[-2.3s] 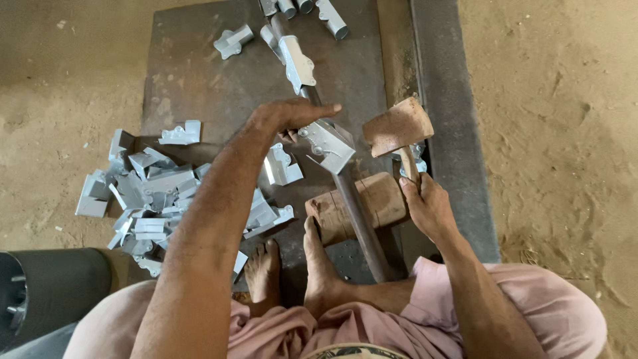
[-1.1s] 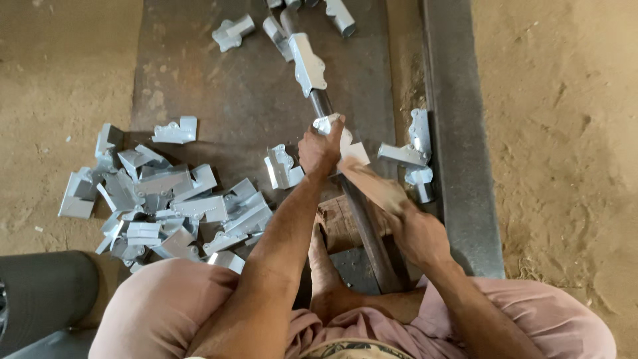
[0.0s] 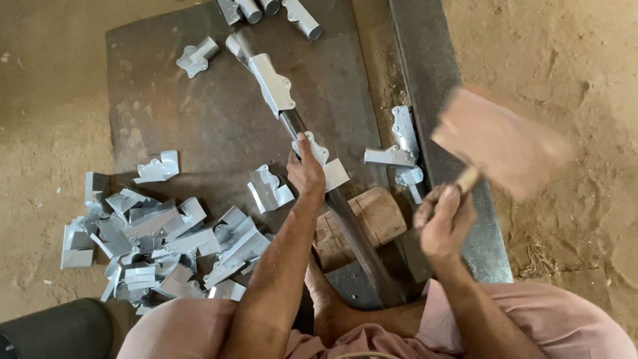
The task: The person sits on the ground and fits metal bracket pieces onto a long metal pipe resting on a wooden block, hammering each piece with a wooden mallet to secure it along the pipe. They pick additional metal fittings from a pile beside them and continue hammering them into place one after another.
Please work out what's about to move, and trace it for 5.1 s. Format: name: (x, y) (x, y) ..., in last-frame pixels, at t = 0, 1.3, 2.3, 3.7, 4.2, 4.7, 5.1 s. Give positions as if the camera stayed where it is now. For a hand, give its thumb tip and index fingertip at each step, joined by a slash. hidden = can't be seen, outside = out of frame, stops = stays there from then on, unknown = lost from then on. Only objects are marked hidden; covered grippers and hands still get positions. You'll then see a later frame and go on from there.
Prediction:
wooden mallet: (490, 152) (429, 137) (434, 131) (348, 147) (393, 120) (337, 150) (358, 138)
silver metal bracket: (321, 162) (315, 167) (288, 192) (323, 181) (318, 169) stops
left hand: (301, 135)/(307, 147) (287, 142)/(313, 139) (288, 169)/(262, 148) (286, 142)/(301, 153) (292, 141)/(315, 146) (317, 143)/(334, 143) (299, 145)/(327, 152)
right hand: (432, 193)/(421, 200) (421, 165)/(402, 188) (413, 173)/(411, 176) (364, 190)/(373, 190) (387, 178)/(384, 176) (367, 193)/(380, 193) (377, 184)/(378, 200)

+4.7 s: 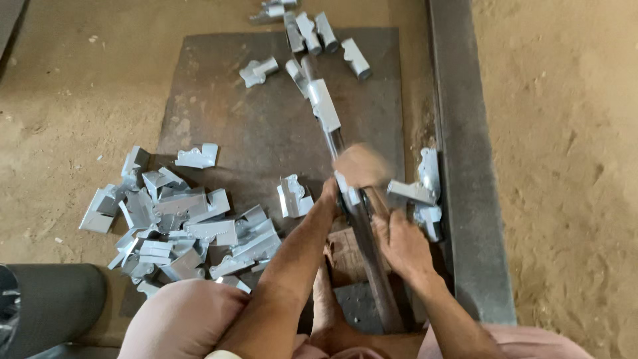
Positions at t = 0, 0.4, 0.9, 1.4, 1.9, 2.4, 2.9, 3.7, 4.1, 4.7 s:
wooden mallet: (365, 174) (385, 168) (450, 168) (443, 168) (456, 163) (416, 231) (396, 198) (381, 194) (398, 189) (382, 193)
silver metal bracket: (347, 191) (346, 190) (323, 108) stops
silver metal bracket: (294, 196) (294, 196) (294, 196) (282, 178) (347, 167) (347, 171) (347, 169) (341, 173) stops
left hand: (343, 167)/(358, 170) (328, 164)/(351, 177) (304, 116)/(307, 124) (268, 172)/(260, 166) (360, 181)/(354, 159) (351, 157)/(342, 159) (351, 158)/(331, 153) (341, 155)/(320, 169) (339, 154)/(327, 166) (333, 154)/(347, 172)
right hand: (386, 218)/(396, 222) (395, 213)/(391, 230) (432, 203)/(427, 218) (428, 204)/(423, 219) (435, 213)/(433, 225) (407, 248)/(406, 240) (402, 227)/(417, 236) (403, 235)/(405, 234) (398, 225)/(402, 225) (395, 215)/(397, 220)

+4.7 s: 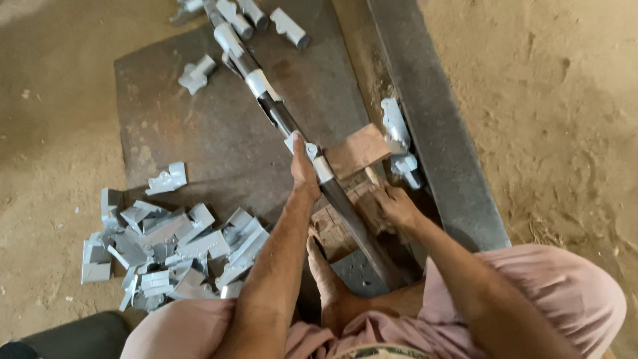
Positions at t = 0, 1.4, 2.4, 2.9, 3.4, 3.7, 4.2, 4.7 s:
wooden mallet: (360, 158) (433, 140) (393, 118) (350, 144) (403, 107) (374, 112) (345, 140) (404, 108)
silver metal bracket: (311, 157) (312, 170) (328, 170) (326, 174) (320, 171) stops
left hand: (298, 136)/(318, 148) (309, 201)/(334, 175) (295, 138)/(300, 158) (290, 140)/(302, 156) (285, 145)/(303, 153) (287, 145)/(312, 149) (313, 141)/(324, 143) (303, 157)/(331, 164)
right hand: (377, 175)/(383, 178) (417, 158)/(409, 177) (384, 178)/(385, 172) (369, 178)/(374, 181) (377, 169)/(378, 173) (373, 175)/(377, 172) (366, 179)/(373, 177) (410, 152)/(407, 170)

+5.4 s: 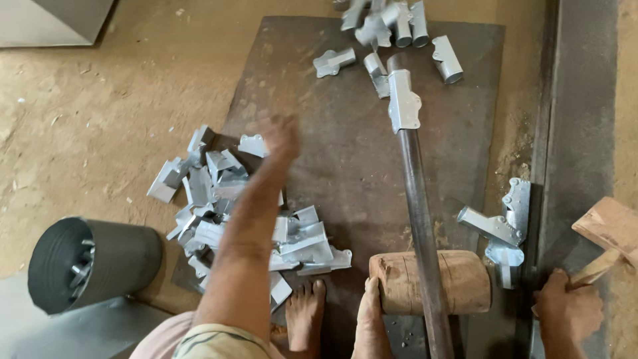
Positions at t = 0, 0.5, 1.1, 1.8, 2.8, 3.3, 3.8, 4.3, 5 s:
wooden mallet: (610, 237) (619, 242) (586, 230) (603, 258) (599, 262) (587, 231) (582, 215) (468, 242) (469, 229)
silver metal bracket: (253, 146) (281, 155) (292, 129) (523, 270) (485, 344) (427, 217) (419, 195) stops
left hand: (294, 129)/(295, 114) (283, 143)/(276, 139) (296, 123)/(292, 121) (407, 205)/(438, 206) (454, 249)/(490, 267) (429, 183)/(414, 178) (427, 174)/(402, 171) (427, 174)/(406, 169) (414, 169)/(385, 179)
right hand: (559, 271)/(560, 294) (554, 271)/(560, 294) (533, 258)/(548, 275) (512, 270)/(510, 250) (467, 318)/(464, 274) (512, 241)/(532, 240) (548, 256)/(554, 271) (477, 298)/(497, 306) (464, 285)/(471, 286)

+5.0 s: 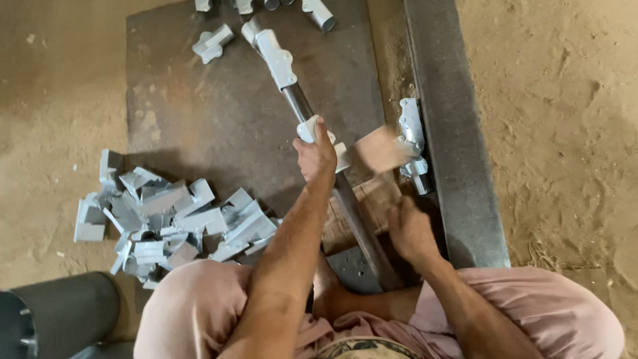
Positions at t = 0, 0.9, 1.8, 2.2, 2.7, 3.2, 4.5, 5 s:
wooden mallet: (384, 157) (459, 129) (434, 127) (368, 161) (443, 146) (392, 83) (367, 131) (432, 126)
silver metal bracket: (324, 143) (321, 149) (322, 161) (320, 162) (314, 156) (309, 166) (325, 162) (322, 153)
left hand: (323, 121)/(307, 140) (306, 125)/(320, 137) (295, 136)/(330, 139) (301, 132)/(329, 141) (325, 179)/(348, 168) (306, 135)/(300, 134) (291, 129)/(308, 139) (300, 129)/(326, 135)
right hand: (394, 205)/(402, 204) (434, 173)/(405, 193) (423, 165)/(409, 192) (385, 189)/(382, 205) (430, 166)/(420, 181) (385, 156)/(382, 164) (372, 180)/(373, 189) (397, 174)/(395, 161)

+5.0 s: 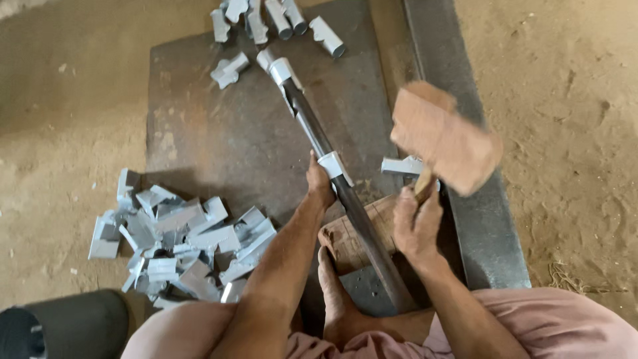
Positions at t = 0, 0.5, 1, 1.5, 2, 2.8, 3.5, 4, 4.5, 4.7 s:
wooden mallet: (443, 145) (353, 157) (398, 158) (389, 160) (388, 159) (410, 174) (401, 165) (459, 135) (464, 146) (437, 138)
silver metal bracket: (334, 172) (339, 174) (338, 167) hidden hidden (270, 48) stops
silver metal bracket: (254, 244) (254, 244) (254, 244) (254, 244) (267, 164) (332, 152) (338, 150) (335, 157) (331, 158) (328, 159)
left hand: (312, 149)/(336, 154) (333, 144)/(347, 146) (344, 157)/(348, 171) (278, 203)/(278, 181) (258, 164)/(251, 143) (337, 130)/(312, 127) (342, 133)/(318, 135) (333, 133)/(311, 151) (325, 134)/(322, 149) (322, 134)/(325, 146)
right hand: (409, 192)/(407, 179) (373, 201)/(389, 202) (394, 198)/(404, 195) (391, 207)/(395, 205) (390, 200)/(390, 206) (414, 216)/(424, 217) (409, 204)/(425, 193) (435, 197)/(435, 203) (423, 193)/(422, 197) (426, 188)/(414, 208)

